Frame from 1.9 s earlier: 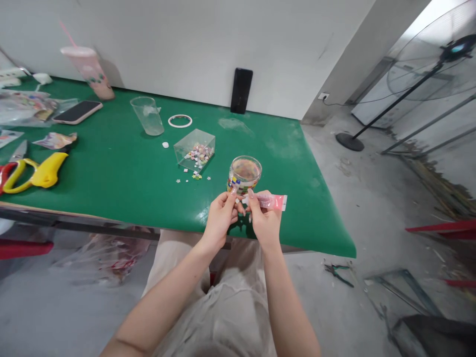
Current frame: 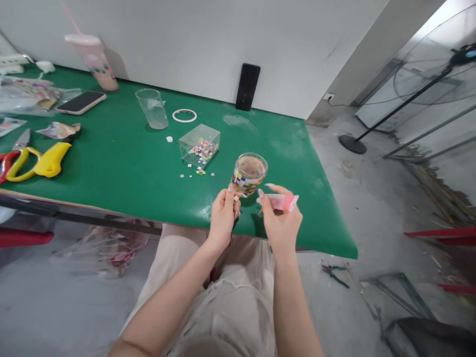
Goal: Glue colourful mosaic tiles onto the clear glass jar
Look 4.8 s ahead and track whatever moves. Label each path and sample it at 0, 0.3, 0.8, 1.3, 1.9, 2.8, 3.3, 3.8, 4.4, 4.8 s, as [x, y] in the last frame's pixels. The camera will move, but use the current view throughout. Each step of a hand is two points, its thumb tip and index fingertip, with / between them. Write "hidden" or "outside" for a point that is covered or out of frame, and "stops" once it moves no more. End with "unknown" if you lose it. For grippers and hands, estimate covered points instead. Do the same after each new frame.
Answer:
glass jar with mosaic tiles: [248, 174] [248, 174] [249, 173] [260, 184] [266, 189] [278, 186] [290, 195] [284, 196] [276, 204] [277, 205]
pink glue tube: [280, 202] [272, 190] [276, 191] hidden hidden hidden hidden hidden hidden hidden
yellow mosaic tile: [236, 198] [229, 199] hidden hidden hidden hidden [265, 205] [262, 210] [254, 228] [255, 229]
left hand: [234, 186]/[240, 199] [225, 184]/[234, 201] [207, 182]/[214, 194] [231, 177]/[230, 186] [247, 184]/[235, 190] [248, 161]/[246, 164] [256, 209]/[264, 195] [241, 209]/[246, 192] [234, 229]/[241, 216] [234, 233]/[247, 222]
right hand: [263, 195]/[268, 190] [260, 190]/[285, 175] [233, 178]/[261, 160] [279, 178]/[266, 172] [287, 184]/[267, 173] [315, 188]/[277, 161] [328, 193]/[281, 162] [321, 192]/[270, 169] [320, 194]/[261, 174] [319, 194]/[259, 176]

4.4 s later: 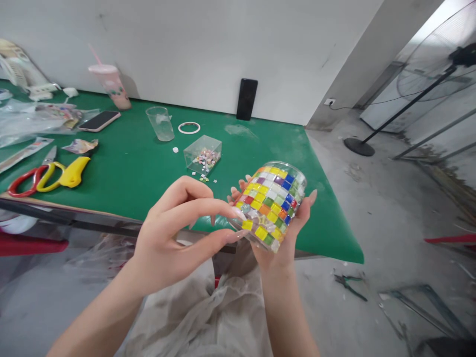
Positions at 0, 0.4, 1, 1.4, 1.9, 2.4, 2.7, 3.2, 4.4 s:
glass jar with mosaic tiles: [270, 205] [270, 206] [266, 211] [261, 213] [258, 214] [260, 214] [260, 216] [260, 217] [249, 201]
yellow mosaic tile: [247, 225] [248, 227] [244, 232] hidden hidden hidden hidden [246, 243] hidden
left hand: [230, 227]/[234, 215] [230, 231]/[239, 219] [243, 209]/[228, 169] [256, 225]/[245, 172] [255, 232]/[244, 174] [259, 237]/[246, 173] [253, 228]/[246, 175] [220, 216]/[224, 183] [178, 221]/[174, 214]
right hand: [310, 195]/[256, 178] [310, 196]/[254, 181] [298, 196]/[254, 183] [290, 199]/[260, 189] [287, 198]/[253, 188] [291, 196]/[254, 187] [291, 197]/[256, 190] [294, 198]/[253, 190] [254, 194]/[253, 185]

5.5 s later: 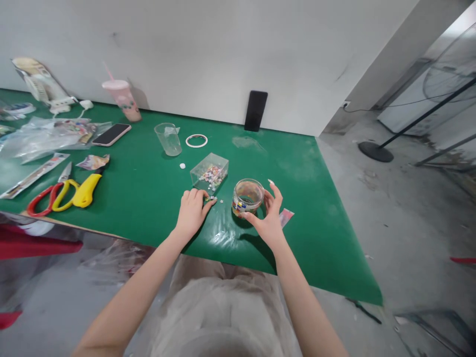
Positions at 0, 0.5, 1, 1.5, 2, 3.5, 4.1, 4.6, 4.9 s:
pink glue tube: [285, 218] [285, 218] [285, 218] [285, 218] [282, 217] [281, 216] [278, 221] [279, 225] [279, 226]
green mosaic tile: hidden hidden hidden [230, 224] [226, 222] [251, 238] [251, 237] [252, 240] [252, 241]
left hand: [214, 201]/[207, 199] [212, 202]/[207, 201] [226, 221]/[225, 220] [229, 226]/[232, 225] [225, 216]/[228, 230] [247, 230]/[254, 246] [247, 232]/[242, 255] [251, 235]/[259, 250] [251, 236]/[262, 250]
right hand: [241, 213]/[270, 184] [260, 208]/[291, 185] [239, 210]/[215, 229] [239, 211]/[219, 238] [273, 215]/[286, 239] [266, 216]/[268, 232] [265, 219]/[264, 231] [261, 220]/[259, 215] [261, 222]/[258, 216]

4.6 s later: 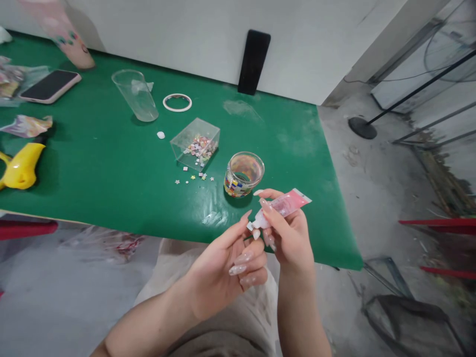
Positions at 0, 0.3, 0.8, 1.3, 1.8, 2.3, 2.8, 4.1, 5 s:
pink glue tube: [283, 208] [284, 210] [289, 211] [284, 207] [281, 209] [287, 211] [287, 211] [295, 225] [298, 233]
left hand: [248, 219]/[261, 241] [249, 221]/[266, 241] [246, 219]/[259, 242] [242, 215]/[246, 240] [240, 214]/[250, 231] [243, 213]/[253, 227] [247, 212]/[253, 229] [248, 217]/[247, 245] [248, 218]/[246, 248]
right hand: [262, 202]/[258, 196] [261, 205]/[257, 198] [264, 202]/[260, 187] [276, 199]/[257, 208] [260, 202]/[256, 212] [262, 203]/[261, 213] [263, 202]/[260, 212] [264, 213]/[266, 201] [266, 214]/[258, 200]

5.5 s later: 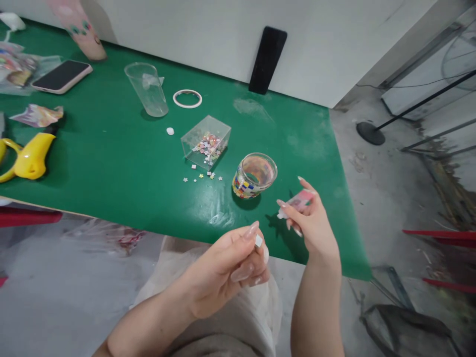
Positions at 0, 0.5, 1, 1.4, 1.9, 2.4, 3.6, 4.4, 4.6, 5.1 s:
glass jar with mosaic tiles: [254, 177] [254, 177] [259, 180] [275, 191] [280, 207] [274, 212] [272, 224] [267, 218] stops
pink glue tube: [297, 204] [283, 200] hidden hidden hidden hidden hidden hidden hidden hidden
yellow mosaic tile: hidden hidden hidden [250, 210] [259, 236] [261, 245] [269, 262] [264, 255] stops
green mosaic tile: [258, 241] [233, 228] [216, 219] [236, 220] [248, 235] [252, 242] [258, 256] hidden hidden hidden
left hand: [260, 223]/[249, 259] [232, 221]/[226, 237] [223, 220]/[213, 223] [240, 228]/[229, 226] [253, 243]/[234, 244] [261, 252]/[235, 250] [277, 293]/[237, 255] [268, 247]/[255, 175] [267, 245]/[254, 175] [271, 248]/[258, 175]
right hand: [280, 202]/[299, 181] [272, 202]/[304, 165] [265, 174]/[275, 161] [314, 181]/[275, 164] [327, 194]/[274, 172] [313, 190]/[262, 179] [303, 195]/[251, 188] [295, 189]/[260, 186] [295, 189]/[266, 189] [295, 188]/[262, 188]

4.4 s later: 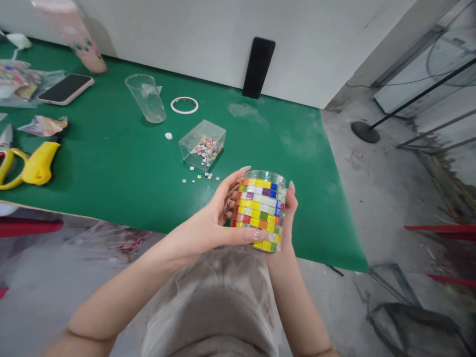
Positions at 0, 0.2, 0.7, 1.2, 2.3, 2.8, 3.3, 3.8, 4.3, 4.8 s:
yellow mosaic tile: [258, 245] [257, 243] [259, 244] [261, 236] hidden hidden [251, 238] stops
green mosaic tile: hidden hidden hidden [252, 233] hidden hidden hidden hidden hidden [241, 236]
left hand: [260, 235]/[247, 172] [259, 233]/[247, 172] [263, 236]/[250, 172] [250, 214]/[244, 171] [256, 232]/[245, 172] [261, 237]/[248, 171] [252, 220]/[245, 171] [259, 231]/[244, 171] [260, 229]/[246, 174] [264, 249]/[243, 170]
right hand: [286, 184]/[253, 183] [286, 184]/[259, 185] [286, 183]/[256, 184] [287, 182]/[256, 183] [280, 184]/[259, 183] [281, 185]/[263, 184] [280, 183]/[262, 183] [279, 183]/[261, 182] [278, 185]/[261, 185] [276, 187]/[265, 186]

